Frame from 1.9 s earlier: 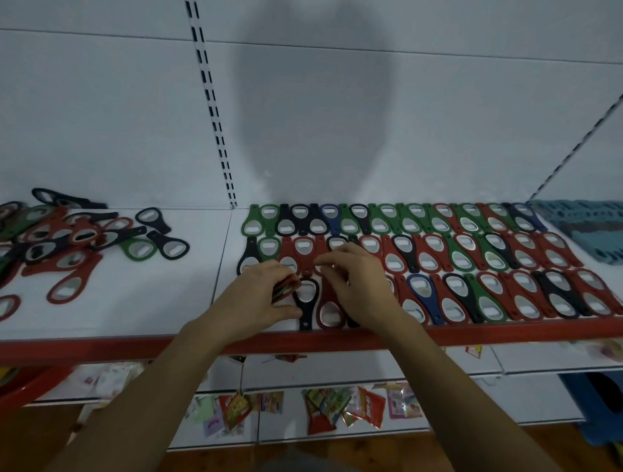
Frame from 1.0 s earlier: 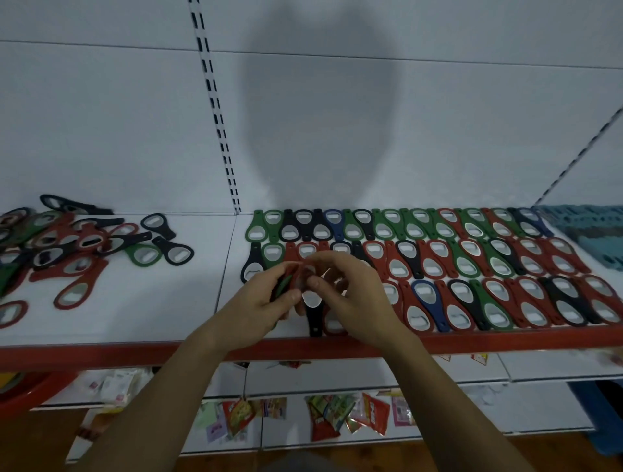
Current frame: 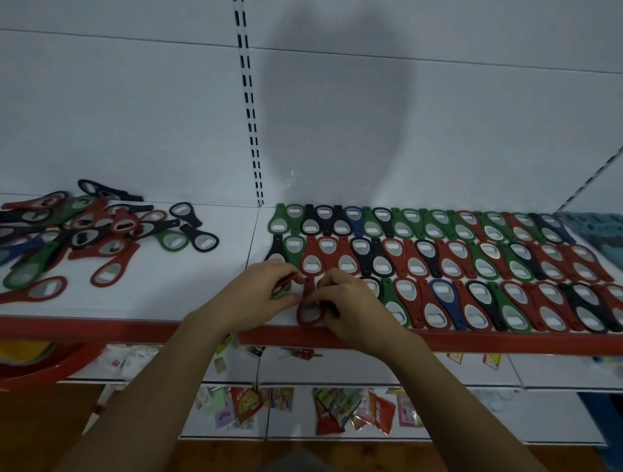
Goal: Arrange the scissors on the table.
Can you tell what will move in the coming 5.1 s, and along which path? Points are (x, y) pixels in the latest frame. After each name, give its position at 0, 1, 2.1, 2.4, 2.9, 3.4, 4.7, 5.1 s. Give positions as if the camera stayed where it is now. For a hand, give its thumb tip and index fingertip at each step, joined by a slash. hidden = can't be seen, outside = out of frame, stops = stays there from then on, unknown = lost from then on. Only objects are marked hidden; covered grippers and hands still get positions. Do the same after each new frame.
green bottle opener: (281, 288) hidden (288, 296) (289, 295) stops
red bottle opener: hidden hidden (257, 285) (273, 284) (277, 285) (269, 277) (272, 303) (273, 299)
black bottle opener: hidden hidden hidden hidden hidden (245, 284) hidden (256, 261)
left hand: (303, 295)/(304, 281) (283, 289)/(305, 265) (275, 305)/(269, 289) (289, 313)/(286, 281) (292, 310)/(290, 278) (270, 295)/(269, 276) (273, 316)/(280, 281) (245, 260)/(275, 250)
right hand: (326, 307)/(304, 300) (344, 289)/(341, 277) (296, 262)/(288, 259) (327, 272)/(318, 267) (325, 282)/(319, 274) (297, 256)/(292, 257) (294, 289)/(297, 281) (299, 284)/(299, 275)

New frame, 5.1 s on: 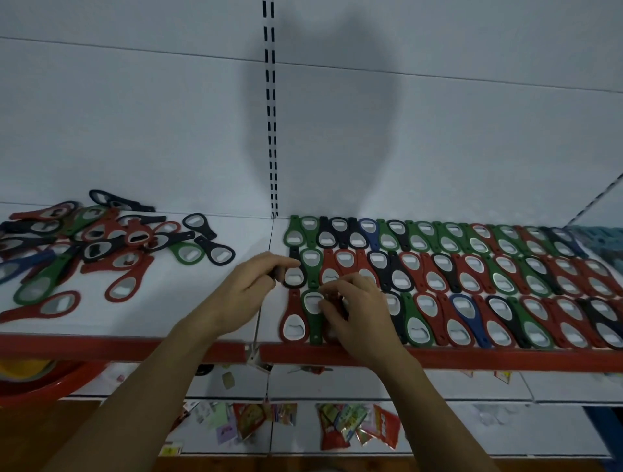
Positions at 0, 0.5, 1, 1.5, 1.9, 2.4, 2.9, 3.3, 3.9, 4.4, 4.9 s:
black bottle opener: (274, 274) (266, 237) (260, 232) (256, 228) stops
pile of coloured bottle openers: (90, 245) (90, 245) (90, 245) (90, 245) (76, 244) (84, 251) (81, 252) (80, 252) (87, 254) (90, 257) (74, 251)
stack of bottle openers: hidden hidden hidden hidden hidden hidden hidden hidden hidden (59, 196) outside
left hand: (268, 275)/(296, 264) (268, 235)/(278, 229) (258, 246)/(265, 232) (240, 233)/(245, 224) (150, 256)/(162, 221) (92, 251)/(102, 214) (42, 248)/(50, 206) (55, 241)/(69, 214) (61, 238)/(73, 209) (63, 215)/(65, 204) (9, 196)/(23, 183)
right hand: (321, 299)/(320, 289) (321, 237)/(319, 223) (287, 236)/(282, 226) (271, 224)/(268, 214) (189, 239)/(199, 223) (132, 232)/(130, 221) (80, 257)/(87, 212) (80, 233)/(102, 210) (92, 228)/(108, 217) (97, 227)/(113, 219) (95, 201)/(93, 205)

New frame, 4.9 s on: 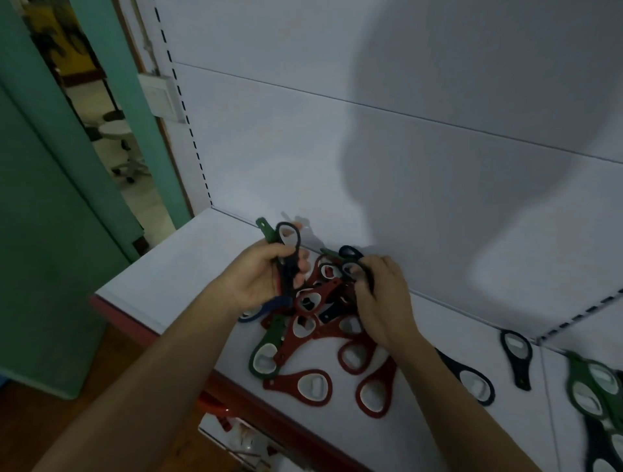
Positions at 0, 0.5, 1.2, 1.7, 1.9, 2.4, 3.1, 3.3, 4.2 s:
stack of bottle openers: (284, 253) (261, 248) (245, 237) (228, 239) (242, 255) (241, 250) (228, 251) (242, 252) (282, 248)
left hand: (299, 253)/(308, 237) (275, 230)/(288, 241) (255, 203)/(276, 213) (244, 237)/(258, 223) (247, 279)/(236, 259) (239, 259)/(241, 253) (245, 233)/(257, 224) (249, 215)/(275, 228) (297, 220)/(303, 225)
right hand: (361, 272)/(354, 273) (263, 248)/(285, 240) (257, 228)/(255, 220) (267, 276)/(277, 260) (261, 283)/(277, 262) (275, 270)/(283, 259) (270, 226)/(263, 215) (251, 236)/(263, 227) (348, 270)/(354, 258)

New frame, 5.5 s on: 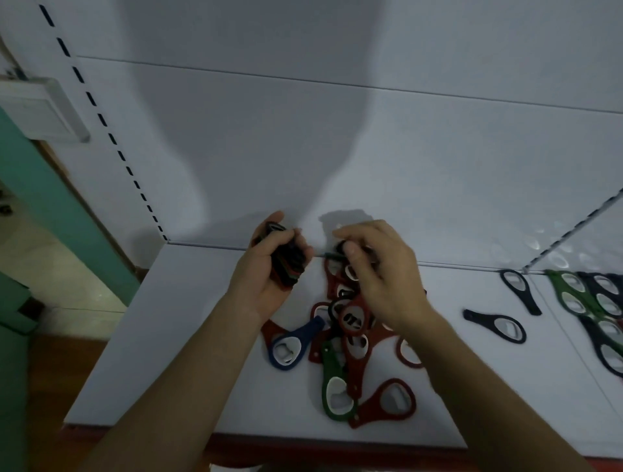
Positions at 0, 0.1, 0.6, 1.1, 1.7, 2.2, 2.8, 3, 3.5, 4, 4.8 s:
black bottle opener: (519, 288) (519, 288) (519, 288) (519, 288) (519, 288) (533, 276) (567, 283) (585, 285) outside outside (554, 283)
stack of bottle openers: (284, 256) (293, 260) (335, 269) (371, 267) (391, 272) (488, 276) (502, 286) (507, 286) (476, 270) (460, 273) (490, 287)
black bottle opener: (500, 326) (500, 326) (500, 326) (500, 326) (500, 326) (500, 326) (500, 326) (500, 326) (492, 322) (484, 288) (498, 290)
red bottle opener: hidden hidden hidden hidden (446, 280) (531, 294) stops
green bottle opener: hidden hidden (411, 278) (380, 249) (399, 256) hidden hidden hidden (483, 262) (463, 272) (493, 277)
left hand: (296, 235)/(290, 215) (306, 239)/(304, 222) (354, 248)/(352, 236) (379, 239)/(387, 245) (411, 254)/(408, 233) (489, 294)/(507, 277) (507, 299)/(513, 287) (507, 298)/(519, 287) (494, 265)/(505, 244) (472, 290)/(477, 269) (501, 305)/(499, 284)
right hand: (348, 242)/(337, 233) (367, 265)/(368, 247) (406, 284)/(397, 269) (415, 248)/(401, 257) (443, 279)/(444, 278) (519, 280)/(525, 277) (540, 306)/(524, 298) (541, 305)/(522, 293) (504, 330)/(500, 309) (500, 278)/(477, 252) (539, 305)/(519, 284)

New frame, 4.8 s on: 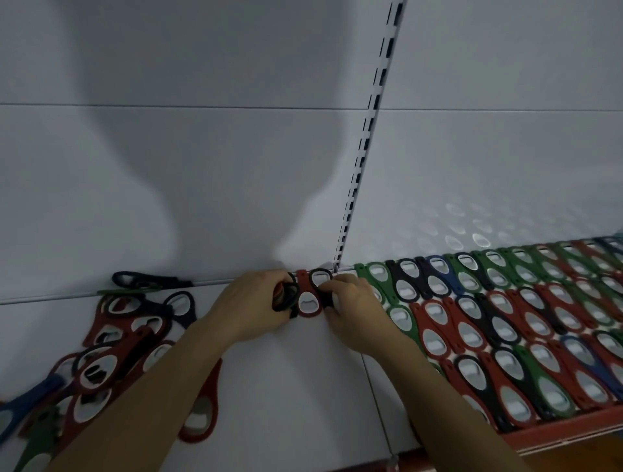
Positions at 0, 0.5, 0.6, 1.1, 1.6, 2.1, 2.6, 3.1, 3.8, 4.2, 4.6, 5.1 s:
stack of bottle openers: (283, 295) (268, 296) (262, 299) (219, 285) (240, 289) (254, 295) (234, 307) (191, 297) (235, 299) (225, 308) (163, 294) (201, 319)
black bottle opener: (293, 297) (289, 292) (289, 291) (285, 287) stops
green bottle opener: (269, 287) (286, 287) (284, 295) (264, 300) (264, 303) (270, 302) (262, 300) stops
black bottle opener: hidden hidden hidden hidden hidden hidden (254, 293) (242, 292) (250, 295) stops
black bottle opener: hidden hidden hidden hidden hidden hidden hidden hidden hidden hidden (240, 284) (225, 303)
left hand: (293, 313)/(295, 289) (299, 291)/(298, 271) (295, 288)/(296, 278) (244, 289)/(237, 279) (268, 313)/(261, 287) (273, 319)/(272, 289) (256, 297)/(259, 264) (205, 303)/(210, 283) (247, 310)/(247, 284) (246, 302)/(244, 249) (184, 293)/(186, 263) (199, 329)/(219, 309)
right hand: (333, 304)/(320, 285) (305, 281)/(301, 259) (294, 272)/(287, 264) (258, 322)/(255, 307) (326, 297)/(322, 284) (321, 308)/(319, 284) (275, 287)/(275, 265) (246, 272)/(246, 272) (308, 305)/(310, 287) (277, 290)/(274, 275) (245, 290)/(240, 284) (240, 312)/(225, 311)

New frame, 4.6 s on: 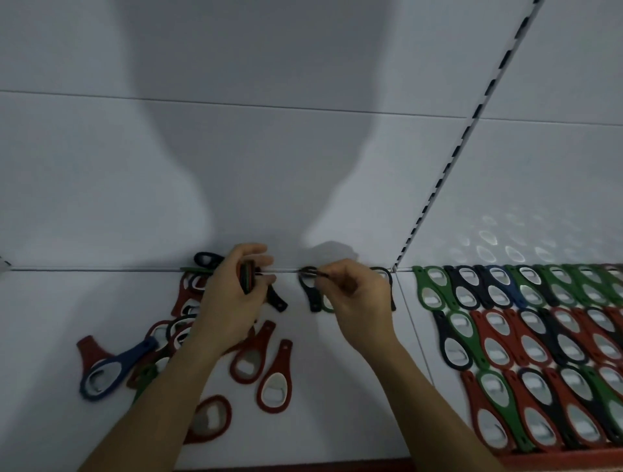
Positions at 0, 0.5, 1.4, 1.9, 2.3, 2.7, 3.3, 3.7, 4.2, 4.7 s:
stack of bottle openers: (247, 276) (271, 303) (281, 298) (283, 287) (345, 318) (348, 331) (338, 329) (351, 358) (355, 369) (363, 363)
black bottle opener: (316, 274) (296, 290) (296, 294) stops
black bottle opener: hidden hidden hidden hidden (382, 322) (401, 343) (399, 335) stops
red bottle opener: hidden hidden hidden hidden hidden (360, 326) (365, 317) (368, 366) (373, 361) (380, 351)
left hand: (263, 278)/(269, 250) (270, 311)/(286, 295) (293, 304)/(300, 279) (301, 283)/(309, 246) (367, 297)/(374, 296) (367, 322)/(376, 298) (369, 307)/(369, 301) (345, 347)/(369, 355) (384, 376)/(376, 332) (382, 360)/(384, 327)
right hand: (319, 280)/(317, 274) (310, 300)/(296, 298) (375, 306)/(385, 286) (366, 297)/(373, 275) (399, 304)/(391, 306) (402, 320)/(402, 301) (409, 325)/(404, 318) (415, 329)/(410, 328) (408, 342)/(401, 331) (406, 339)/(401, 333)

